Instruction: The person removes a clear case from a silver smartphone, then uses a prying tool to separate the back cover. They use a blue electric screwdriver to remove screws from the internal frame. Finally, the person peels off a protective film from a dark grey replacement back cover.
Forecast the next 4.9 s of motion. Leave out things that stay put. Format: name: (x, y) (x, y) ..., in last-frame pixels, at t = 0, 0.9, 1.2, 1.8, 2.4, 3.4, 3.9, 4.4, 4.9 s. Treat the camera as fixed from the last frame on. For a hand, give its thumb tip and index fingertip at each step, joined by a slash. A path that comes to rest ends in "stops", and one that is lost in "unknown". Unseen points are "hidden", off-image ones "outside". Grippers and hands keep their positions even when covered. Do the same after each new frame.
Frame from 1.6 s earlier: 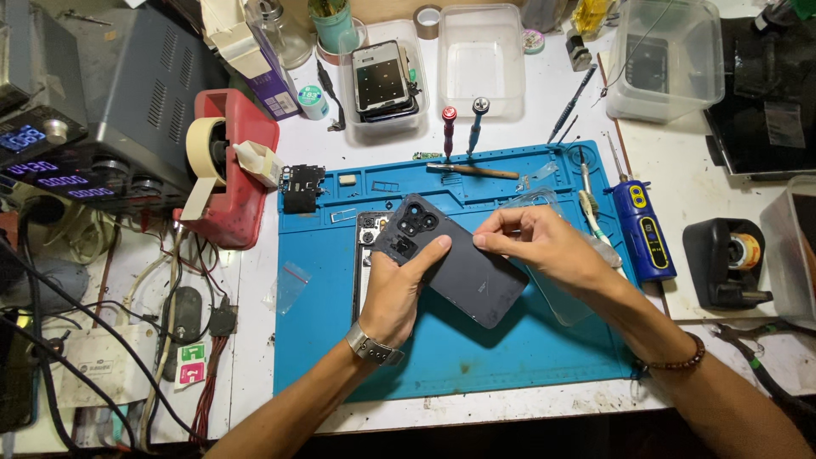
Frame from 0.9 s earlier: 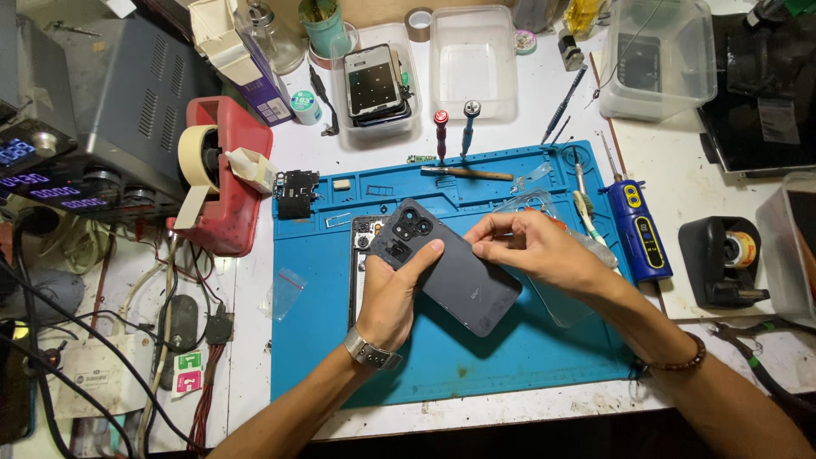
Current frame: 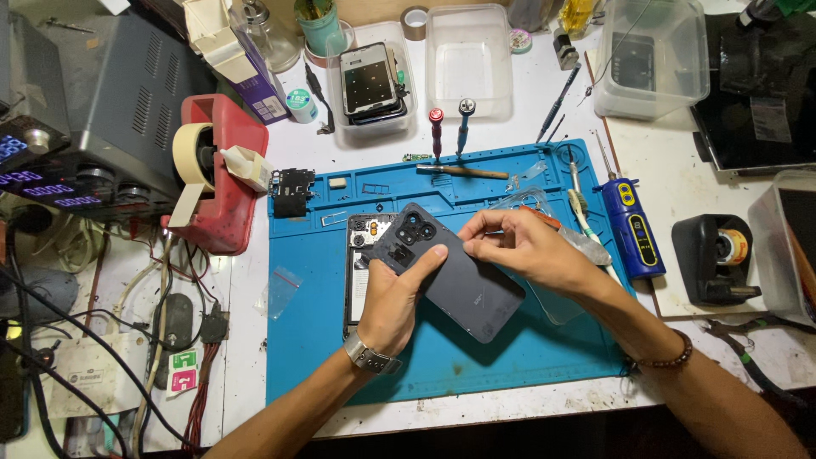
dark grey phone back cover: (451, 274) (463, 282) (467, 288) (462, 282) (461, 281) (456, 256) (466, 249) (471, 255) (473, 254)
left hand: (450, 254)/(445, 241) (459, 264)/(457, 248) (463, 269)/(463, 254) (460, 263)/(458, 252) (430, 248)/(447, 272) (422, 238)/(456, 267) (443, 259)/(448, 253) stops
right hand: (463, 254)/(461, 259) (457, 244)/(468, 264) (458, 241)/(475, 269) (461, 250)/(473, 267) (459, 266)/(469, 243) (441, 282)/(462, 256) (455, 272)/(463, 243) (456, 278)/(453, 244) (455, 283)/(455, 236)

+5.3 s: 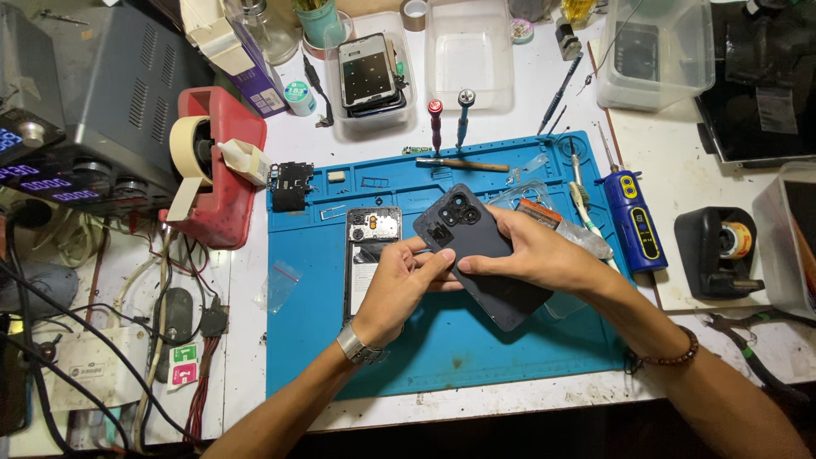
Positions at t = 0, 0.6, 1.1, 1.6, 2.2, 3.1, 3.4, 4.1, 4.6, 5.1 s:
dark grey phone back cover: (482, 255) (463, 264) (460, 280) (480, 297) (480, 299) (483, 305) stops
left hand: (456, 255)/(462, 250) (436, 252)/(440, 246) (447, 238)/(444, 242) (457, 247)/(449, 262) (455, 246)/(447, 264) (464, 254)/(452, 275) (465, 257)/(453, 276) (463, 257)/(451, 275) (459, 251)/(449, 270) (464, 256)/(452, 276)
right hand: (461, 277)/(450, 242) (501, 207)/(490, 203) (480, 218)/(484, 247) (458, 236)/(467, 256) (456, 237)/(463, 256) (459, 232)/(474, 260) (467, 250)/(469, 259) (466, 254)/(465, 259) (476, 217)/(478, 240) (455, 237)/(454, 249)

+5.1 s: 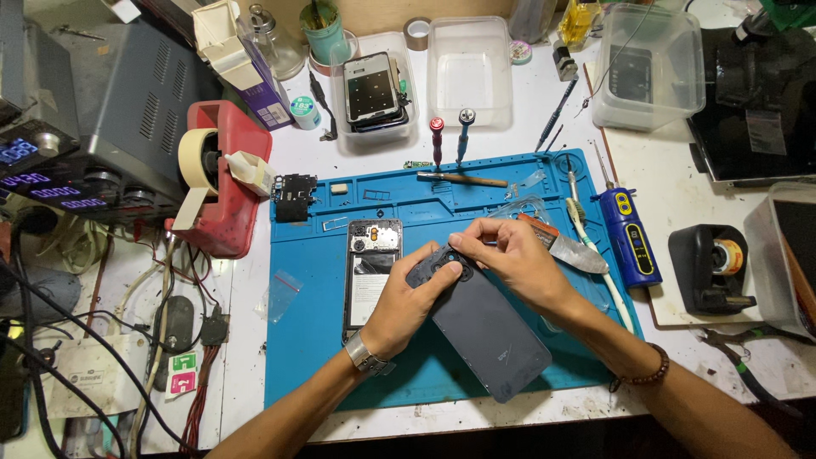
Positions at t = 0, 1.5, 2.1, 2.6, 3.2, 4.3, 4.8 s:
dark grey phone back cover: (479, 321) (474, 343) (450, 312) (434, 329) (442, 337) stops
left hand: (463, 269)/(451, 288) (473, 285)/(454, 297) (467, 259)/(464, 275) (477, 279)/(473, 297) (483, 288)/(477, 303) (472, 292)/(461, 299) (469, 294)/(459, 300)
right hand: (455, 250)/(453, 262) (478, 232)/(466, 227) (473, 244)/(467, 235) (470, 258)/(472, 270) (460, 265)/(467, 277) (457, 270)/(460, 276) (451, 267)/(456, 276)

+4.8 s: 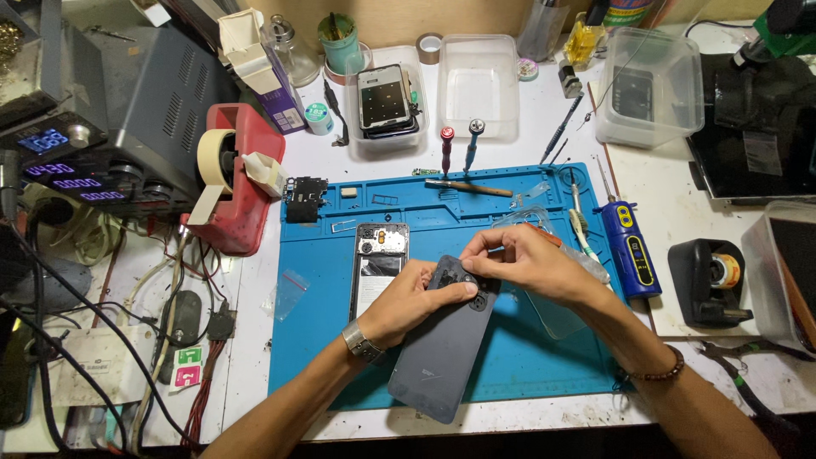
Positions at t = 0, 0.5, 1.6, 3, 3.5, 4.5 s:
left hand: (475, 295)/(465, 302) (483, 303)/(471, 310) (476, 295)/(466, 309) (479, 311)/(471, 323) (473, 304)/(464, 314) (486, 298)/(476, 311)
right hand: (458, 268)/(463, 277) (453, 274)/(467, 286) (462, 275)/(464, 280) (448, 256)/(481, 294) (461, 269)/(465, 278) (490, 228)/(497, 260)

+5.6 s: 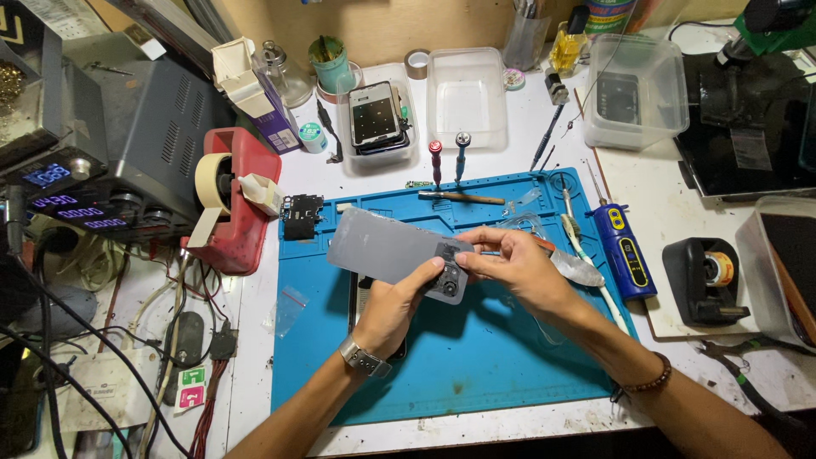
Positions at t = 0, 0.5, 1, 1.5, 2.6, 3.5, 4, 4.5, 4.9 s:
dark grey phone back cover: (398, 255) (402, 259) (406, 262) (413, 265) (400, 254) (408, 261) (418, 265) stops
left hand: (451, 265)/(439, 249) (455, 275)/(445, 258) (458, 278)/(448, 263) (466, 280)/(452, 285) (460, 268)/(444, 264) (461, 280)/(447, 273) (467, 286)/(452, 279) stops
right hand: (455, 265)/(449, 247) (455, 268)/(452, 265) (452, 270)/(456, 272) (456, 258)/(462, 274) (466, 258)/(464, 273) (469, 258)/(462, 262) (459, 263)/(466, 274) stops

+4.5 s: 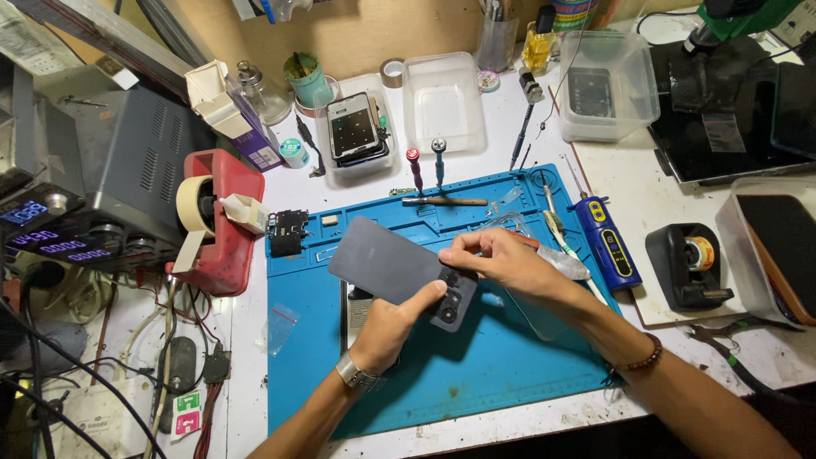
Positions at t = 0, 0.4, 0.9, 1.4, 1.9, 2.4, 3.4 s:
dark grey phone back cover: (400, 272) (400, 267) (398, 271) (407, 267) (447, 258) (441, 264) (435, 261)
clear plastic tub of stacked phones: (356, 134) (356, 134) (356, 134) (356, 134) (356, 134) (357, 131) outside
left hand: (453, 288)/(438, 285) (453, 286)/(438, 286) (452, 282)/(439, 289) (466, 290)/(450, 276) (313, 176)/(327, 179) (337, 171)/(332, 151) outside
right hand: (440, 265)/(449, 280) (444, 265)/(447, 279) (440, 262)/(448, 278) (440, 266)/(435, 268) (465, 238)/(464, 255) (465, 249)/(457, 251) (460, 242)/(461, 247)

